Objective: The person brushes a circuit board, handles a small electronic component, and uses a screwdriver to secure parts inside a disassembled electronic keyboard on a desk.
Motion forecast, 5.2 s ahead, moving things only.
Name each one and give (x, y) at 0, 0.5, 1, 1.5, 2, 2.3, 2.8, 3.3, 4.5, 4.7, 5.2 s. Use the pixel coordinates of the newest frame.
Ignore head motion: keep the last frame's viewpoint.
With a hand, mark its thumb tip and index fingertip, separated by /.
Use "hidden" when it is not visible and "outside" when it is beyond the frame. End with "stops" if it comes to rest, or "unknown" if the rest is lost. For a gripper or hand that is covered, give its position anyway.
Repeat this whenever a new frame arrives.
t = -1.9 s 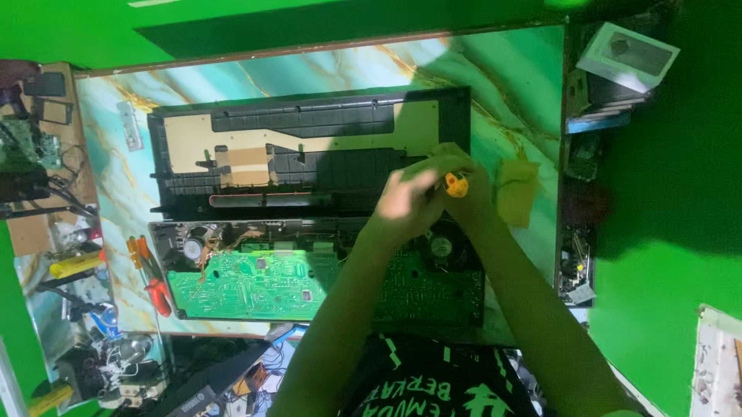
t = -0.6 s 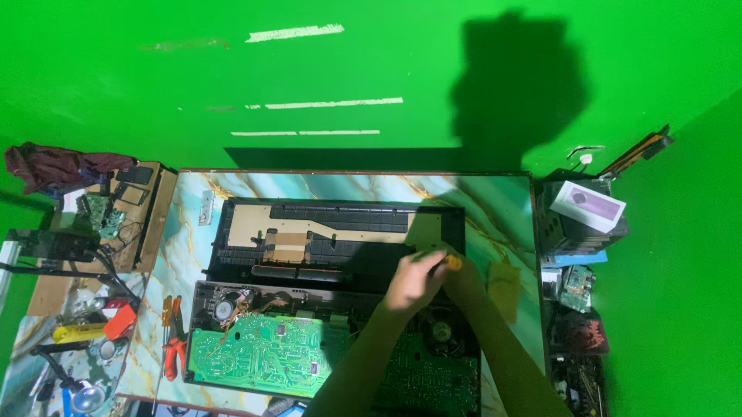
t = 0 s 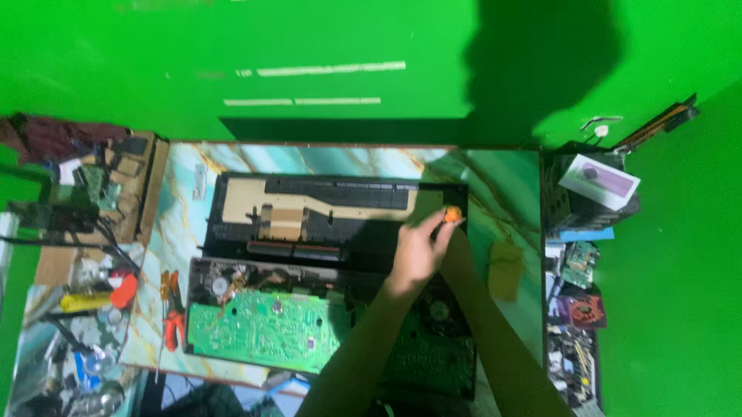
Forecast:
long screwdriver with orange and black handle: (450, 215) (466, 209) (460, 213) (457, 204) (460, 205) (460, 203) (453, 205) (453, 206) (454, 202) (450, 208) (466, 195)
left hand: (453, 224)/(450, 210) (466, 215)/(461, 202) (463, 218)/(462, 206) (455, 216)/(460, 204) (446, 223)/(452, 211) (448, 222)/(450, 210) (447, 221)/(450, 211) (447, 218)/(447, 202) (454, 218)/(453, 206) (452, 221)/(449, 212) (458, 211)/(463, 200)
right hand: (454, 227)/(445, 215) (465, 219)/(458, 208) (471, 212)/(471, 200) (457, 239)/(461, 215) (452, 206)/(458, 189) (451, 205)/(455, 190) (446, 210)/(449, 196) (449, 208)/(450, 191) (458, 207)/(453, 191) (447, 211)/(447, 193) (469, 197)/(461, 171)

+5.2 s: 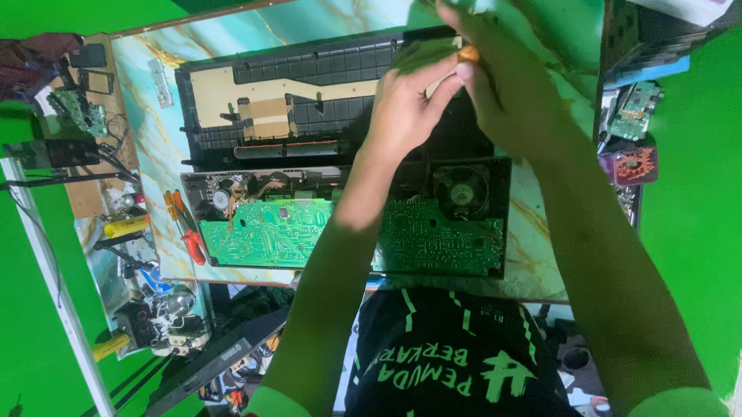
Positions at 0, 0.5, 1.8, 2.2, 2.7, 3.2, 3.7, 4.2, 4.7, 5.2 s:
long screwdriver with orange and black handle: (466, 57) (460, 62) (451, 65) (464, 62) (460, 85) (465, 65) (463, 69) (461, 84) (455, 88) (455, 89)
left hand: (458, 81)/(465, 62) (455, 87)/(457, 67) (443, 89)/(446, 56) (451, 90)/(455, 61) (453, 96)/(458, 68) (459, 89)/(461, 64) (456, 88)/(457, 64) (456, 100)/(456, 75) (452, 108)/(450, 90) (458, 104)/(458, 88)
right hand: (468, 63)/(453, 19) (461, 73)/(451, 24) (451, 73)/(448, 42) (461, 75)/(461, 45) (456, 86)/(456, 52) (465, 85)/(469, 56) (461, 82)/(467, 49) (456, 92)/(458, 54) (451, 99)/(443, 54) (455, 101)/(446, 65)

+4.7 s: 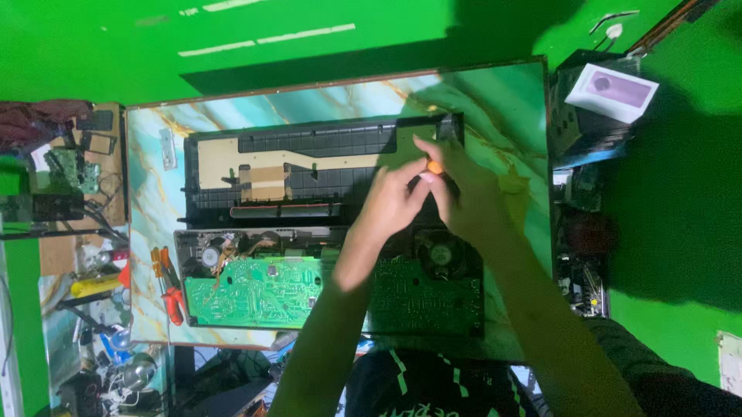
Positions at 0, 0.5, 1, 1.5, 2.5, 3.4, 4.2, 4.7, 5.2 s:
long screwdriver with orange and black handle: (434, 168) (434, 169) (443, 166) (433, 173) (442, 168) (462, 157) (470, 159) (450, 151) (449, 141)
left hand: (432, 182)/(431, 168) (437, 179)/(436, 167) (440, 177)/(434, 162) (434, 184)/(433, 172) (450, 176)/(452, 157) (451, 172)/(451, 158) (445, 179)/(452, 163) (445, 168)/(446, 164) (440, 168)/(448, 141)
right hand: (430, 177)/(423, 144) (433, 178)/(426, 151) (443, 168)/(444, 134) (426, 180)/(422, 155) (431, 180)/(435, 142) (449, 167)/(454, 120) (448, 162)/(457, 138) (439, 160)/(449, 125) (447, 155)/(447, 123)

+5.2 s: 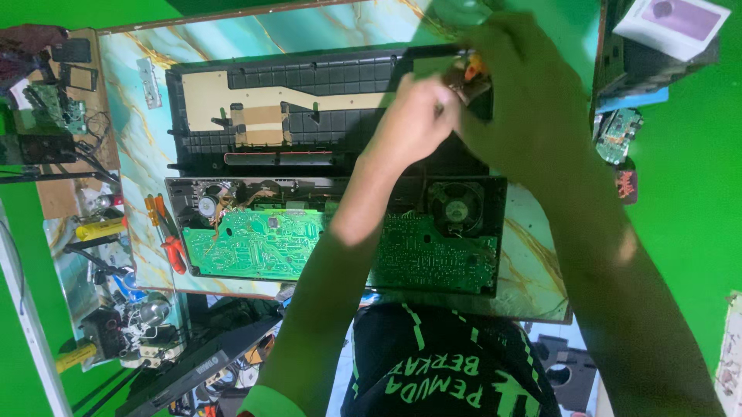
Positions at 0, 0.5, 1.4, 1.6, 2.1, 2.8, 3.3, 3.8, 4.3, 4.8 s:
long screwdriver with orange and black handle: (471, 71) (471, 75) (525, 58) (552, 58) (570, 55) (555, 53) (558, 59) (557, 71) (573, 51) (502, 76)
left hand: (456, 106)/(468, 71) (458, 99)/(472, 77) (466, 104)/(453, 49) (445, 107)/(440, 73) (433, 113)/(436, 88) (400, 108)/(407, 75) (397, 110)/(410, 78) (440, 97)/(451, 80) (437, 80)/(441, 78) (455, 170)/(462, 190)
right hand: (470, 90)/(474, 44) (467, 82)/(461, 34) (473, 92)/(473, 81) (484, 81)/(482, 79) (488, 78)/(485, 78) (484, 81)/(484, 77) (485, 82)/(485, 80) (487, 84)/(488, 82) (490, 83)/(492, 83) (469, 182)/(468, 172)

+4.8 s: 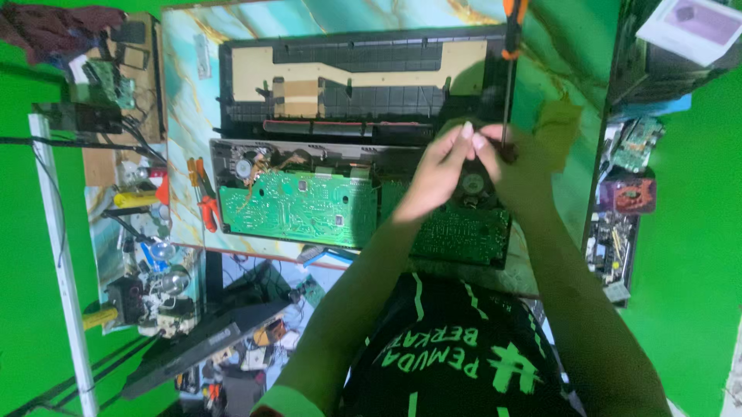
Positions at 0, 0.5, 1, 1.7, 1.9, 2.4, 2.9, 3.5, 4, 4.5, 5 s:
long screwdriver with orange and black handle: (510, 54) (481, 109) (297, 226) (269, 262) (264, 265) (265, 270) (274, 270) (269, 287) (171, 306) (116, 303) (92, 254)
left hand: (466, 134)/(470, 157) (419, 176)/(437, 202) (282, 221)/(329, 232) (240, 262)/(271, 270) (252, 262)/(271, 277) (253, 274)/(298, 268) (281, 273)/(320, 266) (272, 289)/(309, 267) (167, 312)/(202, 279) (113, 306)/(147, 284) (109, 265)/(128, 254)
right hand: (477, 146)/(477, 139) (431, 201)/(432, 192) (335, 278)/(338, 265) (304, 313)/(300, 308) (310, 308)/(307, 300) (323, 314)/(319, 298) (333, 304)/(326, 290) (299, 321)/(292, 300) (219, 326)/(198, 309) (142, 332)/(121, 328) (102, 300)/(97, 296)

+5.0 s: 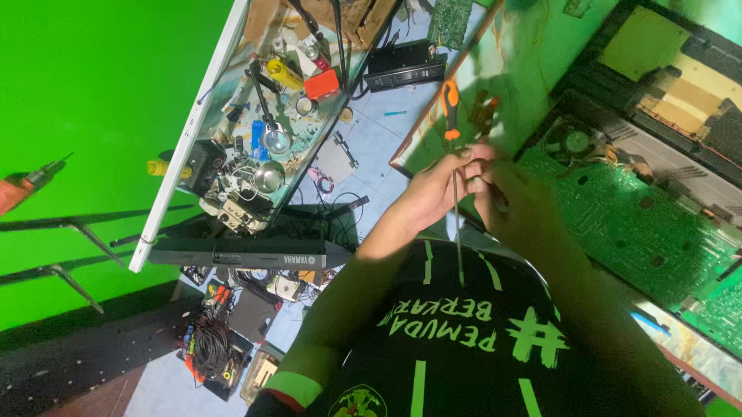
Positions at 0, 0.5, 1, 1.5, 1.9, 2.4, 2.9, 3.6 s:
long screwdriver with orange and black handle: (452, 138) (418, 98) (409, 79) (376, 52) outside outside outside (609, 8)
left hand: (464, 157)/(489, 159) (430, 117)/(454, 111) (411, 90)/(442, 112) (373, 64)/(394, 79) (385, 24)/(379, 36) (449, 20)/(442, 28) (509, 20)/(498, 28) (605, 4)/(602, 13)
right hand: (481, 188)/(483, 181) (429, 153)/(430, 137) (408, 127)/(410, 113) (371, 82)/(379, 68) (374, 39)/(391, 25) (442, 26)/(451, 24) (507, 29)/(515, 30) (593, 35)/(596, 38)

